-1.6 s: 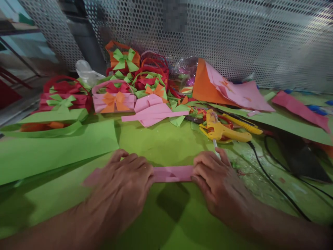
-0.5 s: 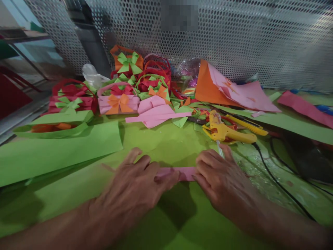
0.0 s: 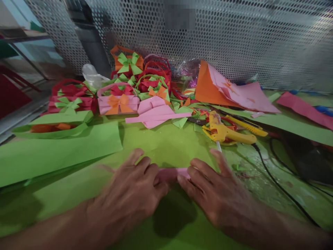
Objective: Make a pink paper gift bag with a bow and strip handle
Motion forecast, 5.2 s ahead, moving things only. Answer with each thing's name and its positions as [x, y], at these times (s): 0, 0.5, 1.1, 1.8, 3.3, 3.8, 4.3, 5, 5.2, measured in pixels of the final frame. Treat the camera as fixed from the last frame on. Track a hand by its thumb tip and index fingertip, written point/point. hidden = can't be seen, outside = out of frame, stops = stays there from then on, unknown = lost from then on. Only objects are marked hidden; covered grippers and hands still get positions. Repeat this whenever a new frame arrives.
folded pink paper strip: [162, 174] [161, 175] [157, 175] [161, 175] [160, 175] [157, 175] stops
left hand: [164, 182]/[157, 188] [155, 179]/[163, 176] [152, 179]/[155, 179] [152, 181]/[157, 179] [150, 177]/[149, 184] [139, 169]/[133, 181] [136, 171]/[127, 183] stops
right hand: [193, 190]/[180, 180] [216, 194]/[202, 190] [181, 177]/[187, 189] [183, 180]/[198, 190] [182, 175]/[185, 179] [183, 174]/[187, 182] stops

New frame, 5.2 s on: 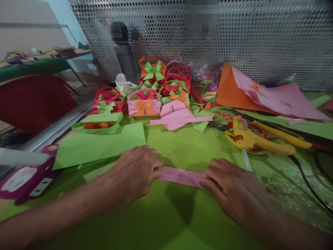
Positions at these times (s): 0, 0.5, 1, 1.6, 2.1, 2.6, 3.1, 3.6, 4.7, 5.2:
folded pink paper strip: [176, 176] [176, 176] [181, 175] [181, 176] [180, 175] [194, 176] [191, 177] [196, 178] [195, 177] [188, 172]
left hand: [160, 168]/[151, 179] [161, 170]/[151, 180] [159, 179]/[190, 174] [157, 182]/[169, 174] [126, 181]/[142, 170] [192, 203]/[190, 184] [194, 203]/[192, 181] [190, 177]/[185, 183] [171, 163]/[157, 163] [154, 152]/[144, 152]
right hand: [203, 177]/[208, 186] [203, 178]/[208, 186] [204, 178]/[208, 184] [203, 177]/[206, 183] [203, 177]/[207, 183] [204, 176]/[208, 183] [219, 180]/[209, 186] [212, 182]/[209, 187] [208, 186]/[210, 192] [210, 185]/[211, 192]

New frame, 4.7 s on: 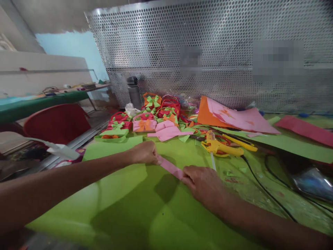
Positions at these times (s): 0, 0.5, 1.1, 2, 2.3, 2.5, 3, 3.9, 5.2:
folded pink paper strip: [176, 172] [173, 169] [176, 172] [175, 169] [168, 169] [166, 173] stops
left hand: [160, 162]/[150, 161] [149, 156]/[142, 156] [163, 167]/[165, 171] [175, 176]/[173, 173] [169, 172]/[167, 175] [168, 175]/[166, 178] [170, 172]/[169, 179] [163, 169]/[160, 179] [165, 175]/[176, 174]
right hand: [185, 178]/[187, 183] [186, 178]/[187, 183] [185, 177]/[188, 183] [200, 187]/[193, 187] [192, 181]/[189, 181] [199, 179]/[193, 178] [197, 175]/[192, 174] [194, 172]/[196, 183] [195, 172]/[198, 180]

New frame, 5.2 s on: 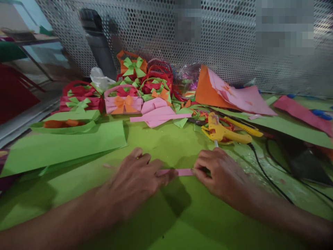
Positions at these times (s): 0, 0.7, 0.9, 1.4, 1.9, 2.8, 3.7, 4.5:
folded pink paper strip: [162, 172] [165, 170] [164, 168] [163, 169] [164, 168] [164, 168] [167, 163] [168, 162]
right hand: [196, 168]/[201, 177] [202, 162]/[203, 169] [195, 155]/[195, 161] [170, 168]/[179, 167] [198, 164]/[204, 167] [189, 160]/[199, 166] [185, 161]/[183, 161] [194, 164]/[197, 173]

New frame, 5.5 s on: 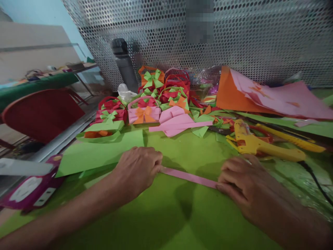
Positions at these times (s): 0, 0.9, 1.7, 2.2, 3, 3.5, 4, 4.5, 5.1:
folded pink paper strip: [183, 176] [197, 178] [195, 177] [191, 178] [199, 177] [211, 174] [206, 171] [203, 159] [207, 192]
left hand: [159, 163]/[154, 172] [171, 179]/[185, 175] [176, 186]/[187, 166] outside/[183, 176] [188, 190]/[194, 177] [196, 180]/[201, 181] [175, 169]/[184, 178] [163, 156]/[169, 166] [198, 191]/[197, 198]
right hand: [218, 181]/[223, 193] [229, 199]/[220, 202] [229, 203]/[218, 200] [229, 199]/[220, 204] [223, 193]/[209, 188] [226, 182]/[221, 188] [240, 181]/[229, 186] [254, 159]/[239, 156] [226, 197]/[216, 198]

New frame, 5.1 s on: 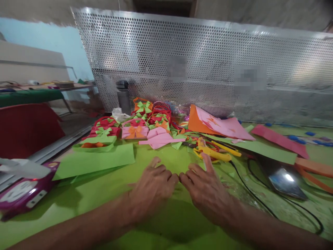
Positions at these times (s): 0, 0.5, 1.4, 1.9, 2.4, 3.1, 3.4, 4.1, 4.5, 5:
folded pink paper strip: [178, 181] [177, 165] [175, 155] [177, 161] [177, 183] [176, 155] [173, 146] [179, 172] [176, 162] [185, 141]
left hand: [172, 180]/[172, 186] [155, 163]/[162, 168] [149, 151]/[154, 155] [164, 159]/[166, 147] [167, 185]/[169, 189] [149, 154]/[153, 159] unknown
right hand: [188, 182]/[184, 185] [202, 170]/[195, 173] [204, 161]/[197, 165] [199, 167]/[195, 173] [190, 184]/[182, 184] [202, 159]/[198, 165] [206, 151]/[201, 153] [193, 173]/[189, 179] [197, 167]/[193, 172] [192, 155]/[194, 166]

